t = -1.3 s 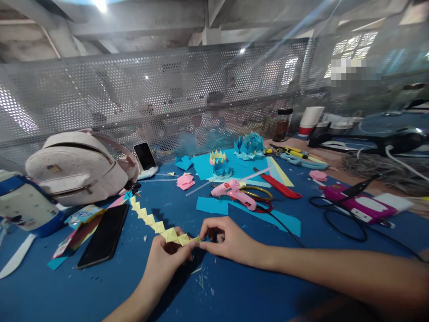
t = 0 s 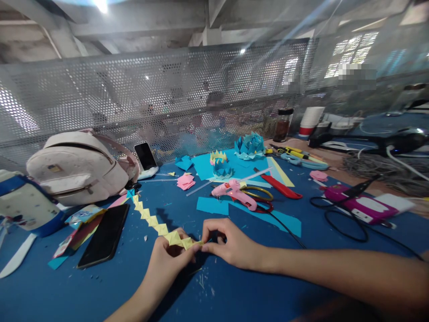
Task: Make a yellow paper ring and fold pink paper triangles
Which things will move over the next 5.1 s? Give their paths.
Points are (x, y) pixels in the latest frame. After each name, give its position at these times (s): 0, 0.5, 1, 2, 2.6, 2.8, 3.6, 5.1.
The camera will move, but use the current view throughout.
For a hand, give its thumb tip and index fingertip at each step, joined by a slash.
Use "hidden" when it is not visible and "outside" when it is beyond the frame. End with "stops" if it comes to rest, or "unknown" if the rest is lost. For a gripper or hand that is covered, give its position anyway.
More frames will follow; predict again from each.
yellow zigzag paper strip with blue ends: (160, 228) (161, 228) (160, 227) (162, 227) (158, 230) (158, 229) (164, 229) (191, 259)
left hand: (204, 244)/(192, 252) (203, 242)/(192, 253) (200, 241)/(191, 251) (203, 244)/(196, 254) (199, 243)/(194, 255) (199, 243)/(195, 256) (201, 244)/(196, 254) (170, 217)/(179, 225)
right hand: (201, 247)/(206, 248) (199, 250)/(203, 249) (199, 252)/(200, 248) (202, 248)/(205, 249) (202, 247)/(204, 248) (201, 247)/(203, 248) (201, 249)/(204, 250) (221, 214)/(220, 224)

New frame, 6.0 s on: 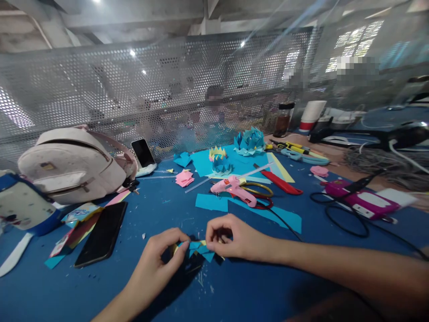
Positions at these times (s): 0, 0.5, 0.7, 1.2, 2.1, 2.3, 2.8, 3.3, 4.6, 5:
yellow zigzag paper strip with blue ends: (194, 247) (199, 247) (200, 246) (199, 243) (197, 237) (194, 234) (180, 218) (169, 230) (191, 230) (193, 226)
left hand: (188, 240)/(188, 255) (196, 247)/(204, 246) (196, 247)/(204, 245) (199, 250)/(201, 262) (200, 253)/(211, 254) (190, 249)/(196, 224) (165, 205)/(187, 209) (169, 222)/(170, 238) (190, 244)/(192, 245) (183, 233)/(184, 227)
right hand: (206, 248)/(211, 250) (204, 248)/(209, 249) (203, 245)/(207, 246) (201, 242)/(205, 246) (204, 251)/(204, 247) (204, 241)/(207, 238) (210, 220)/(209, 218) (216, 218)/(215, 218) (208, 237)/(206, 234) (208, 229)/(207, 228)

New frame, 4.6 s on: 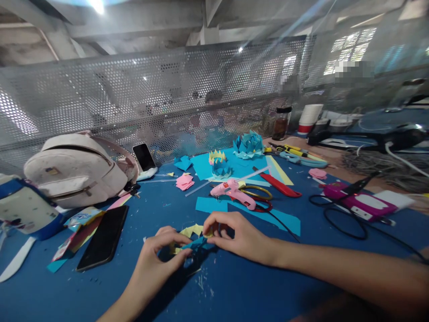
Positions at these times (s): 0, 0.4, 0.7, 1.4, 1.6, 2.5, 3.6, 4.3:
yellow zigzag paper strip with blue ends: (191, 233) (193, 229) (195, 229) (188, 221) (182, 218) (185, 224) (191, 223) (194, 225)
left hand: (190, 247)/(192, 248) (183, 236)/(184, 231) (180, 231)/(181, 229) (192, 252)/(192, 257) (193, 261)/(201, 266) (189, 252)/(204, 254) (185, 251)/(192, 237) (185, 242)/(185, 249)
right hand: (207, 240)/(205, 237) (207, 232)/(206, 231) (207, 232)/(206, 236) (210, 235)/(196, 232) (210, 234)/(197, 238) (206, 255)/(207, 248) (209, 253)/(206, 256) (206, 229)/(207, 230)

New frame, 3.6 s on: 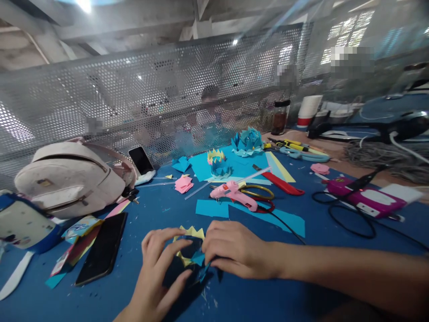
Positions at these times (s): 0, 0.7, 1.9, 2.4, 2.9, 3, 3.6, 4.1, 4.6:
yellow zigzag paper strip with blue ends: (190, 233) (193, 234) (193, 228) (185, 218) (185, 216) (184, 214) (180, 210) stops
pink hot glue gun: (233, 192) (233, 192) (233, 192) (232, 193) (235, 179) (239, 174) (227, 216) (227, 219) (226, 220)
left hand: (185, 262)/(191, 247) (185, 252)/(185, 260) (183, 248)/(184, 255) (190, 253)/(190, 256) (192, 248)/(191, 249) (191, 242)/(189, 243) (186, 237)/(185, 240) (186, 237)/(185, 240) (188, 240)/(187, 243)
right hand: (209, 265)/(207, 268) (207, 238)/(207, 239) (214, 247)/(210, 245) (249, 198)/(244, 190) (234, 189)/(233, 188) (235, 181)/(233, 186) (226, 223)/(231, 233) (226, 228)/(230, 239) (225, 231)/(229, 238)

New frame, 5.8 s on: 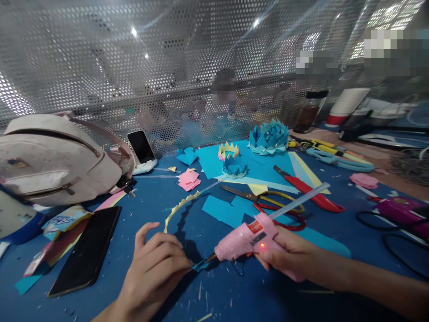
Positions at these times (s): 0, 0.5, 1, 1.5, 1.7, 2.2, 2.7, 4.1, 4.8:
yellow zigzag paper strip with blue ends: (174, 210) (173, 211) (172, 210) (170, 211) (170, 212) (169, 218) (169, 222) (181, 256) (193, 251)
pink hot glue gun: (253, 239) (256, 236) (256, 235) (258, 236) (268, 217) (258, 199) (259, 204) stops
left hand: (185, 256)/(193, 267) (184, 255)/(191, 265) (184, 254)/(188, 261) (181, 254)/(185, 260) (180, 251)/(183, 258) (182, 256)/(180, 262) (184, 263)/(181, 266) outside (188, 298)/(189, 295)
right hand: (254, 247)/(265, 265) (257, 244)/(266, 261) (258, 243)/(269, 259) (263, 249)/(259, 262) (273, 229)/(263, 237) (253, 208)/(266, 217) (295, 267)/(285, 236) (218, 279)/(212, 280) (220, 297)/(213, 290)

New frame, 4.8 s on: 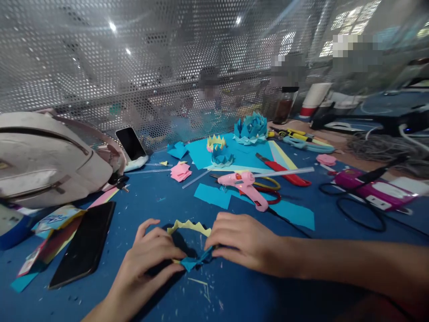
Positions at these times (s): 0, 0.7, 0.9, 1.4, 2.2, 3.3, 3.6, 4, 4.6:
yellow zigzag paper strip with blue ends: (188, 225) (189, 222) (190, 223) (190, 224) (191, 217) (193, 231) stops
left hand: (185, 262)/(186, 259) (186, 257)/(186, 256) (187, 256)/(187, 254) (189, 255)/(187, 252) (184, 255)/(187, 260) (192, 258)/(188, 262) (191, 255)/(188, 260) (192, 255)/(192, 259) (198, 260)/(194, 269)
right hand: (212, 256)/(206, 254) (212, 245)/(208, 237) (214, 247)/(211, 243) (211, 247)/(212, 246) (219, 247)/(221, 250) (213, 254)/(218, 254) (211, 255)/(216, 253) (210, 258)/(215, 257) (209, 262)/(213, 262)

